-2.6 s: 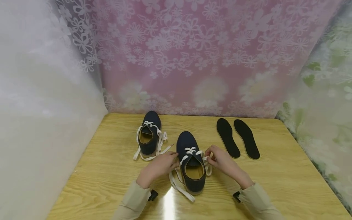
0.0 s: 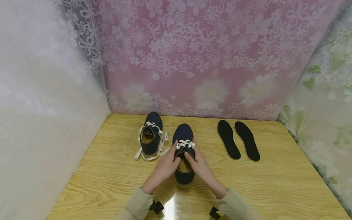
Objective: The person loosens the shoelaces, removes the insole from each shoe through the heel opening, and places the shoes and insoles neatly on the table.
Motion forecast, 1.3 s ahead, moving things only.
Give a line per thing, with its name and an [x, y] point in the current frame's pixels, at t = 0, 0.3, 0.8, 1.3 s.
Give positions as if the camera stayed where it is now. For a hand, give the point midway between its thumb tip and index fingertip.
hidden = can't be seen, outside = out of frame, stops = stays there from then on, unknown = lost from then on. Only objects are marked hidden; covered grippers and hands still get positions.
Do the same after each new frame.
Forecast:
navy shoe with white laces: [184, 154] [169, 145] [135, 140] [119, 153]
left hand: [181, 147] [166, 138] [131, 135] [116, 146]
right hand: [192, 145] [179, 136] [144, 133] [128, 144]

